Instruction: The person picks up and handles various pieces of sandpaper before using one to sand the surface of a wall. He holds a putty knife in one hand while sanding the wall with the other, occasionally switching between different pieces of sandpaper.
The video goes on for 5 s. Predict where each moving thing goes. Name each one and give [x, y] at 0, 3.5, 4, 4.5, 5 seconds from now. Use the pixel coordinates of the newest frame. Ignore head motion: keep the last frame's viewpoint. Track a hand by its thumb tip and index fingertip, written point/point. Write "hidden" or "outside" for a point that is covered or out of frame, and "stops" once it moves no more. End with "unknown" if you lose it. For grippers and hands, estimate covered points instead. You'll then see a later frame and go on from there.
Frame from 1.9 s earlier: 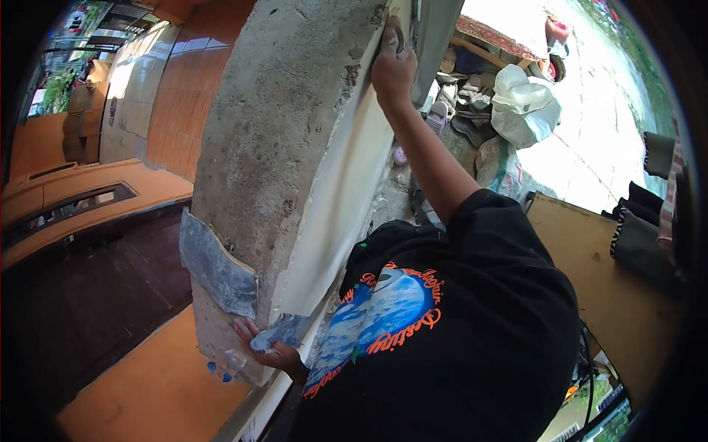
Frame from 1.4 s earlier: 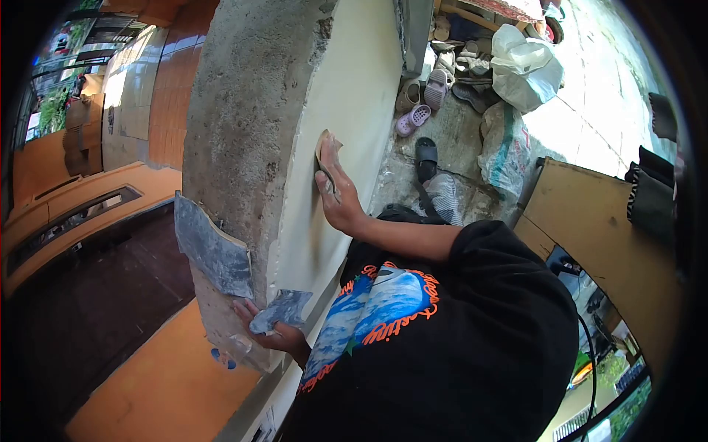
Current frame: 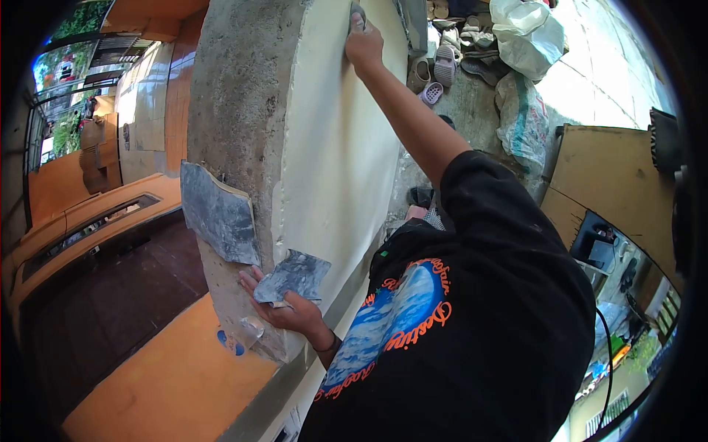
small gray sandpaper piece: [357, 19] [369, 23] [378, 7] [382, 46] [375, 46]
right hand: [353, 15]/[351, 22] [364, 20]/[359, 26] [373, 1]/[366, 12] [376, 39]/[372, 48] [368, 44]/[364, 57]

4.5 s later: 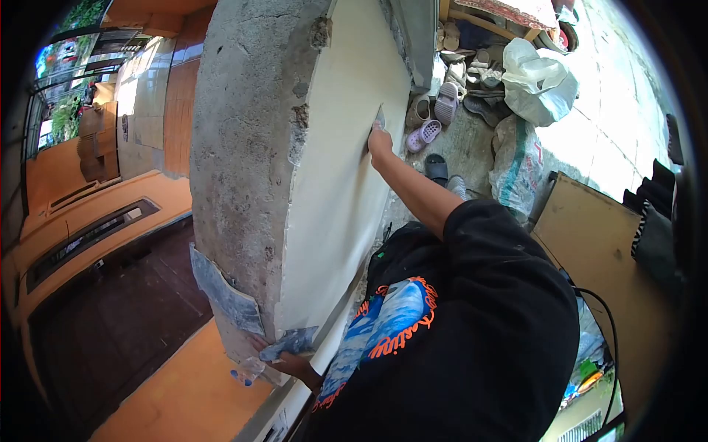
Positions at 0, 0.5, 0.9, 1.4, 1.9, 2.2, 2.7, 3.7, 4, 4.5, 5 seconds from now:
small gray sandpaper piece: [379, 119] [371, 127] [358, 176] [315, 323] [323, 362] [324, 367] [325, 375] [314, 354] [317, 333] [321, 327] [324, 328]
bundle of worn sandpaper sheets: [289, 344] [289, 343] [288, 343] [285, 358] [306, 375] [303, 388] [328, 377] [264, 340] stops
left hand: [277, 349]/[252, 341] [274, 351]/[250, 342] [274, 351]/[256, 338] [284, 365]/[263, 354] [302, 383]/[314, 371] [304, 396]/[310, 381] [307, 391]/[302, 363] [312, 355]/[312, 353] [313, 337]/[315, 320] [314, 328]/[312, 319] [320, 333]/[320, 325]
right hand: [374, 115]/[370, 118] [364, 130]/[359, 135] [348, 185]/[347, 184] [331, 330]/[317, 311] [325, 370]/[316, 352] [326, 373]/[326, 363] [325, 373]/[329, 359] [246, 349]/[236, 335] [247, 345]/[238, 333] stops

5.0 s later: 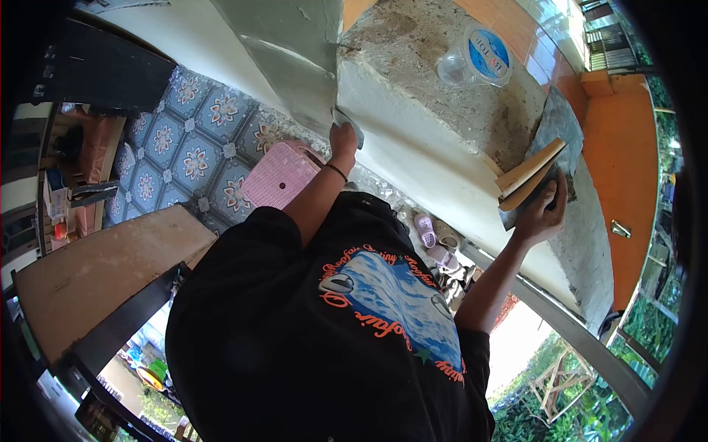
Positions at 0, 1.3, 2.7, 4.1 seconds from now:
small gray sandpaper piece: [348, 127] [345, 115] [423, 165] [450, 191]
left hand: [346, 121]/[348, 117] [354, 123]/[353, 113] [423, 160]/[429, 144] [453, 185]/[460, 171]

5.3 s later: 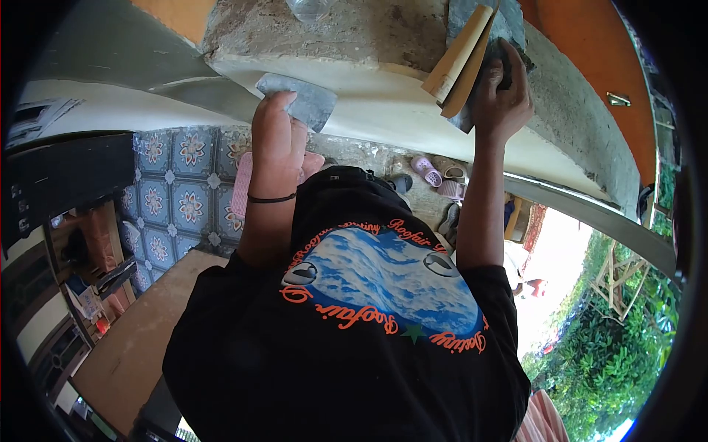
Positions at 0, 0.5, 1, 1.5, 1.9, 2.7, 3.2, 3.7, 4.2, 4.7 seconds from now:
small gray sandpaper piece: [299, 101] [323, 100] [314, 95] [420, 134] [425, 132] [422, 131] [377, 121] [314, 144] hidden hidden
bundle of worn sandpaper sheets: [470, 69] [548, 124] [576, 164] [596, 157] [595, 156] [594, 156] [587, 151] [517, 162] [344, 154] [367, 146]
left hand: [292, 91]/[291, 74] [327, 95]/[331, 88] [307, 78]/[297, 75] [415, 130]/[424, 124] [427, 132]/[438, 128] [423, 123]/[426, 117] [374, 126]/[364, 112] [305, 144]/[309, 136] [295, 137]/[322, 134] [355, 144]/[358, 127]
right hand: [497, 63]/[503, 44] [577, 124]/[586, 109] [601, 171]/[605, 159] [602, 150]/[603, 136] [600, 151]/[603, 137] [600, 153]/[601, 137] [604, 150]/[604, 138] [542, 155]/[540, 135] [365, 161]/[359, 122] [422, 133]/[417, 112]

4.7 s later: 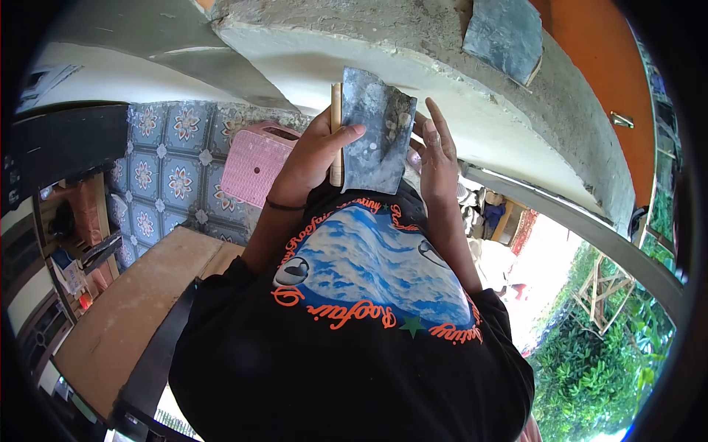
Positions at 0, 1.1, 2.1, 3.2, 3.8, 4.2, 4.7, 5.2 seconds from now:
small gray sandpaper piece: hidden hidden [434, 140] [438, 142] [432, 124] [441, 131] stops
bundle of worn sandpaper sheets: [374, 130] [420, 145] [335, 83] [413, 71] [405, 70] [402, 69] [405, 70] [409, 70]
left hand: [363, 127]/[366, 111] [421, 157]/[411, 130] [358, 69]/[351, 20] [407, 62]/[413, 27] [412, 66]/[405, 21] [410, 68]/[400, 20] [412, 73]/[402, 22] [414, 71]/[407, 21]
right hand: [432, 123]/[427, 103] [423, 158]/[419, 144] [449, 147]/[439, 139] [447, 143]/[444, 139] [424, 123]/[430, 122] [428, 127]/[436, 129] stops

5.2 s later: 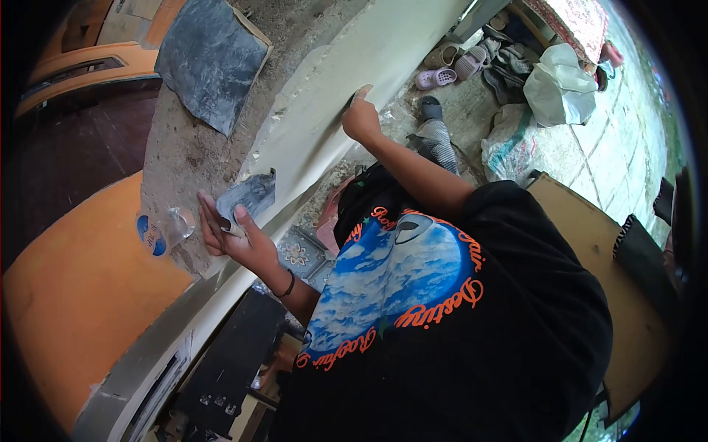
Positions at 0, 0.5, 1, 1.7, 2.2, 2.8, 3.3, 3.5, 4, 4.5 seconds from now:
small gray sandpaper piece: [358, 96] [340, 110] [368, 89] [348, 113] [357, 108] [361, 91] [381, 49] [410, 18] [396, 14] outside
right hand: [351, 115]/[368, 97] [334, 126]/[358, 99] [357, 104]/[376, 87] [339, 128]/[357, 112] [352, 106]/[347, 101] [382, 68]/[369, 74] [414, 19]/[396, 24] [432, 1]/outside outside outside

